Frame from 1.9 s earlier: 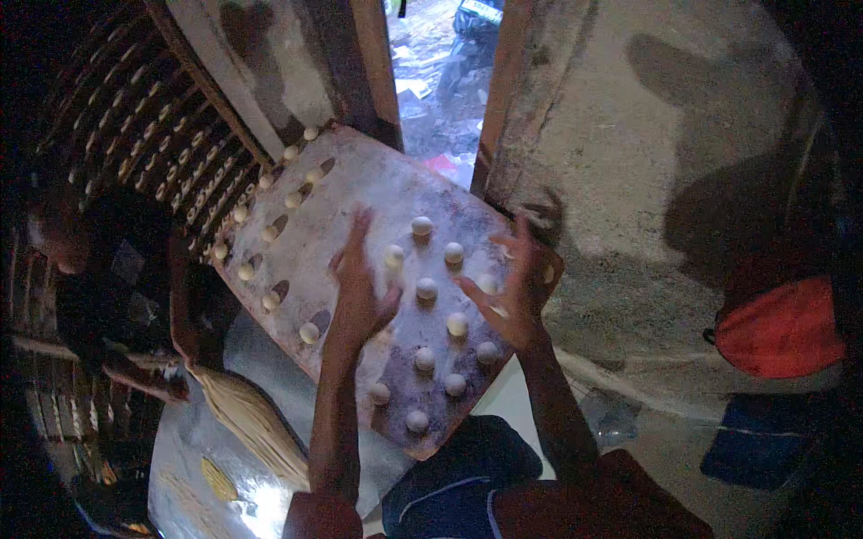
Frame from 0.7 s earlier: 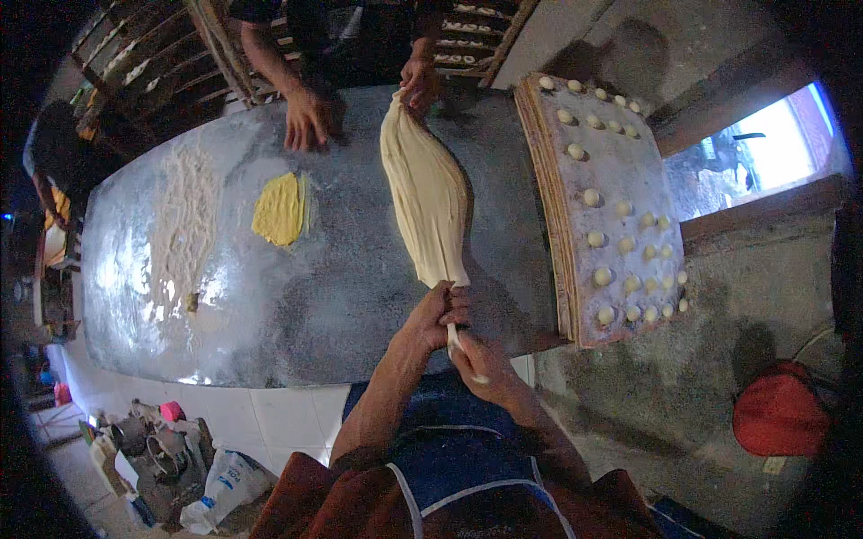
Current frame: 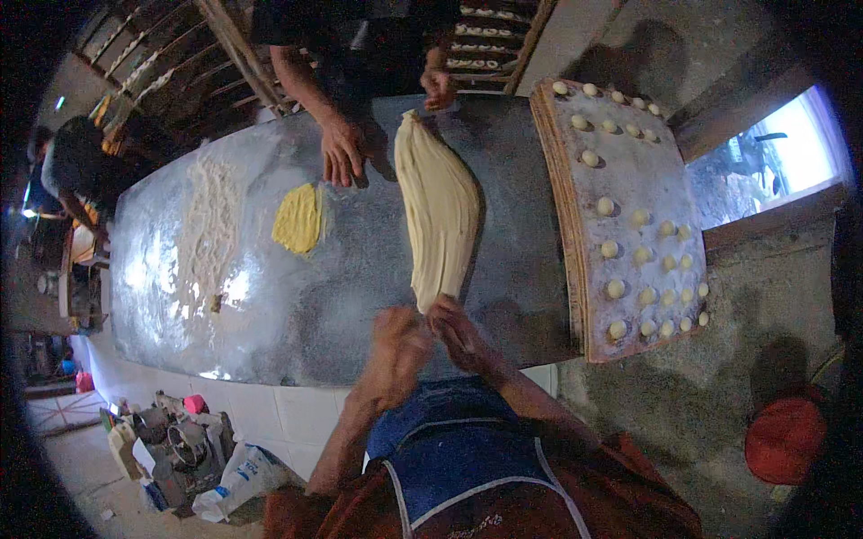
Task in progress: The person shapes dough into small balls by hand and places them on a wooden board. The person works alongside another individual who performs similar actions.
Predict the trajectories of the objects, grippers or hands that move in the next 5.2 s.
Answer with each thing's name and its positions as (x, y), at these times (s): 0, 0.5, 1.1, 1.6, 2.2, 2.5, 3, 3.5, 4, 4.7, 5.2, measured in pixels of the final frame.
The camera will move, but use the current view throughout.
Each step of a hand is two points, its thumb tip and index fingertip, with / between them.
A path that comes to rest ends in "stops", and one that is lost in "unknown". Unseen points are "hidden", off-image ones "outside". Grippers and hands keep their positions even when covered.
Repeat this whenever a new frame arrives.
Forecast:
small dough ball: hidden hidden hidden hidden (424, 291) (703, 208) hidden hidden hidden hidden hidden
small dough ball: (471, 348) (483, 341) (490, 341) (496, 341) (627, 306) (692, 282) hidden hidden hidden hidden hidden
small dough ball: hidden hidden hidden hidden hidden hidden hidden hidden (493, 316) (422, 297) hidden
left hand: (424, 357)/(426, 350) (388, 313)/(378, 309) (388, 306)/(379, 301) (379, 335)/(374, 334) (432, 296)/(447, 281) (694, 220)/(709, 196) (651, 259)/(653, 229) (435, 340)/(440, 339) (453, 321)/(460, 335) (452, 331)/(447, 328) (357, 322)/(346, 315)
right hand: (426, 328)/(425, 325) (476, 332)/(488, 315) (479, 310)/(491, 297) (486, 331)/(494, 325) (497, 334)/(497, 318) (679, 291)/(693, 282) (677, 296)/(705, 288) (438, 301)/(444, 266) (461, 301)/(455, 310) (390, 297)/(398, 307) (484, 329)/(493, 311)

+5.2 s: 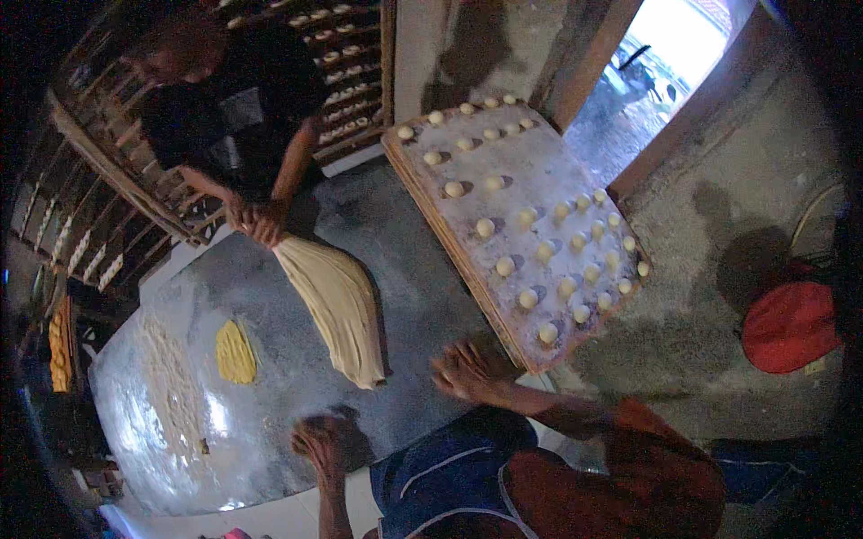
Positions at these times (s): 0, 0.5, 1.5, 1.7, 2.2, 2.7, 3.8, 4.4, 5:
small dough ball: hidden hidden hidden (330, 446) (506, 170) hidden hidden hidden hidden
small dough ball: hidden hidden (423, 356) (450, 321) (544, 189) hidden hidden hidden hidden
left hand: (324, 422)/(313, 419) (342, 399)/(336, 396) (333, 419)/(324, 419) (340, 445)/(333, 431) (501, 188)/(505, 135) (449, 352)/(433, 324) (373, 367)/(381, 371) (369, 449)/(365, 440) (332, 415)/(324, 416)
right hand: (429, 385)/(428, 366) (400, 376)/(406, 359) (425, 367)/(427, 349) (432, 390)/(427, 374) (532, 205)/(560, 176) (546, 294)/(563, 259) (391, 451)/(388, 442) (391, 426)/(382, 412) (425, 378)/(431, 365)

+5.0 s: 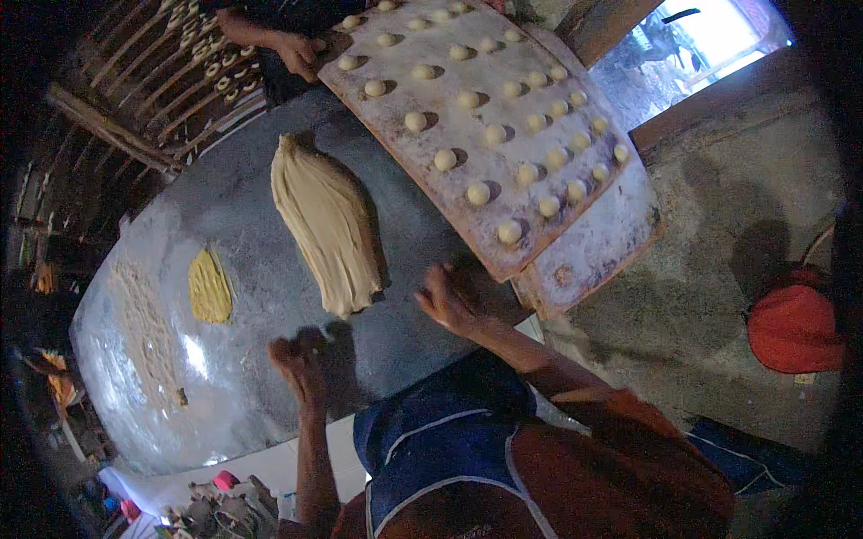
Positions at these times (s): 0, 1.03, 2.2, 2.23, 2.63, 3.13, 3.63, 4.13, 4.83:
small dough ball: hidden (316, 391) (545, 240) stops
small dough ball: hidden hidden hidden hidden hidden (393, 384) (362, 377) (339, 372) (398, 326)
small dough ball: hidden hidden hidden hidden (439, 406) (332, 347) (385, 338) (433, 329) (452, 316)
left hand: (318, 350)/(310, 351) (323, 385)/(330, 370) (373, 350)/(366, 344) (369, 356)/(366, 348) (356, 304)/(365, 304) (391, 384)/(389, 374) (336, 328)/(321, 326) (330, 355)/(318, 359) (323, 366)/(313, 360)
right hand: (423, 312)/(431, 298) (438, 311)/(437, 297) (365, 310)/(362, 327) (363, 312)/(361, 327) (421, 413)/(419, 409) (338, 358)/(327, 350) (391, 320)/(389, 294) (420, 320)/(419, 304) (432, 307)/(437, 293)

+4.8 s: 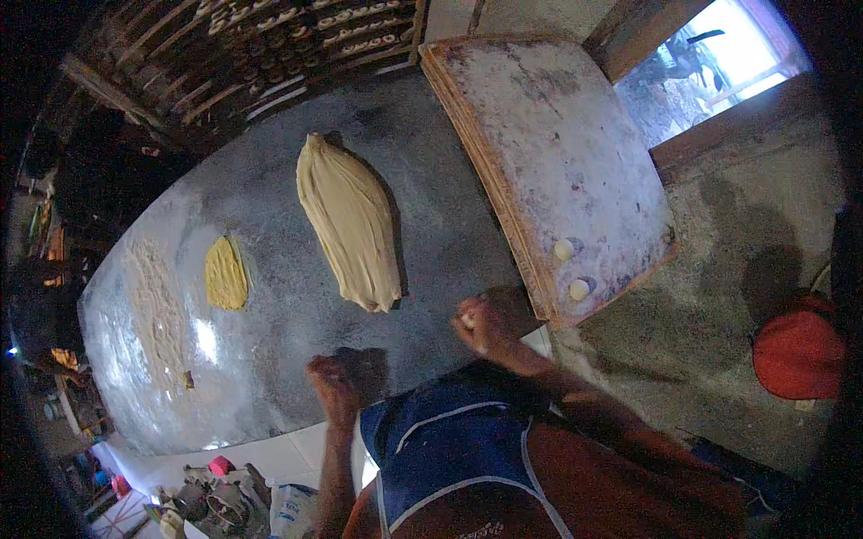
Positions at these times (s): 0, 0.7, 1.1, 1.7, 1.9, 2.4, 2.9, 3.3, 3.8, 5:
small dough ball: (416, 326) (529, 248) (601, 242) stops
small dough ball: (467, 319) (558, 292) (615, 273) stops
small dough ball: hidden hidden hidden hidden (464, 309) (455, 367) (374, 327) (443, 308) hidden hidden
left hand: (334, 360)/(324, 354) (511, 272)/(536, 235) (572, 269)/(594, 225) (387, 323)/(402, 324) (400, 307)/(418, 312) (405, 280)/(417, 287) (435, 380)/(440, 371) (330, 333)/(315, 329) (345, 331)/(335, 328) (323, 373)/(322, 362)
right hand: (448, 310)/(453, 296) (509, 324)/(515, 296) (601, 300)/(652, 272) (392, 327)/(392, 304) (408, 313)/(411, 305) (435, 368)/(432, 368) (342, 340)/(343, 334) (430, 304)/(435, 278) (419, 310)/(428, 297) (456, 301)/(458, 286)

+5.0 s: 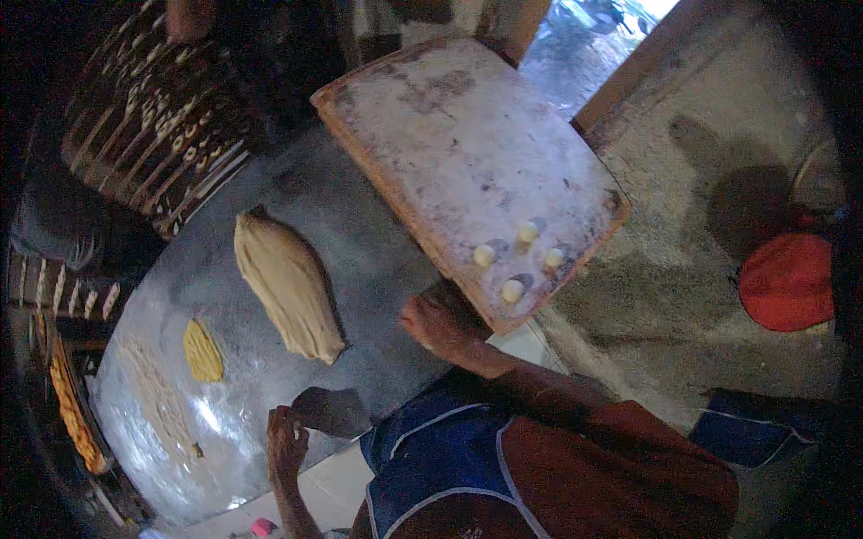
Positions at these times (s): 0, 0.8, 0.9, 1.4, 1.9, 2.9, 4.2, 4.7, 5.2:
small dough ball: hidden hidden hidden hidden hidden hidden hidden (307, 392) (437, 305)
small dough ball: hidden hidden hidden hidden (422, 445) hidden hidden hidden (638, 209)
left hand: (304, 423)/(301, 413) (502, 275)/(504, 239) (430, 328)/(412, 306) (355, 378)/(347, 371) (359, 329)/(374, 333) (332, 365)/(312, 363) (314, 405)/(304, 402) (323, 382)/(321, 370) (573, 190)/(589, 158)
right hand: (407, 328)/(405, 313) (577, 275)/(630, 252) (565, 289)/(609, 262) (336, 342)/(333, 358) (393, 453)/(387, 447) (373, 354)/(365, 328) (407, 321)/(405, 310) (406, 356)/(398, 345) (630, 211)/(676, 195)

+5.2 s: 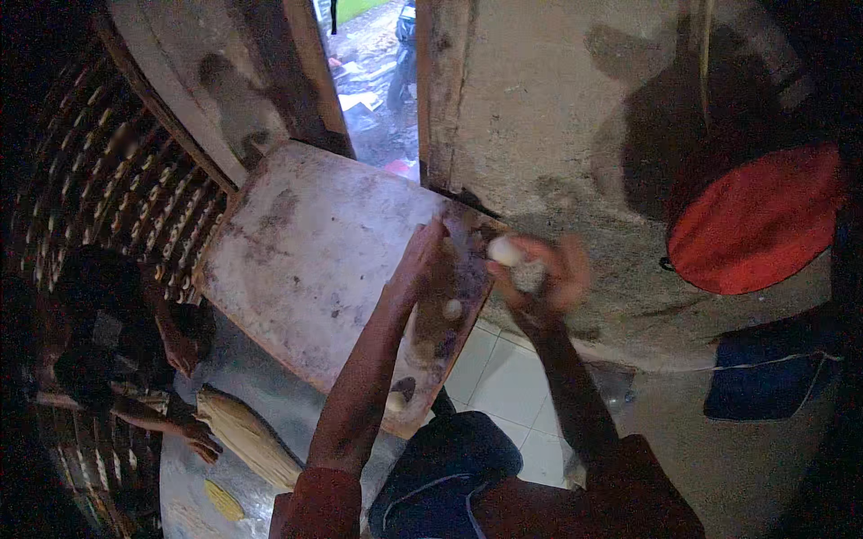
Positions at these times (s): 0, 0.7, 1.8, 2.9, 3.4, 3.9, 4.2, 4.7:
small dough ball: (345, 432) (451, 255) stops
small dough ball: (504, 251) (482, 275) stops
small dough ball: hidden hidden hidden (376, 407) (377, 425) (378, 444) hidden hidden
left hand: (443, 252)/(444, 211) (340, 499)/(343, 491) (323, 434)/(323, 424) (306, 489)/(301, 486) (327, 481)/(318, 475) (320, 504)/(320, 502) (326, 519)/(314, 517) (353, 337)/(338, 298)
right hand: (481, 271)/(532, 219) (307, 473)/(292, 459) (299, 484)/(288, 473) (361, 414)/(352, 398) (345, 422)/(332, 411) (363, 441)/(359, 432) (365, 450)/(364, 444) (374, 425)/(373, 409)

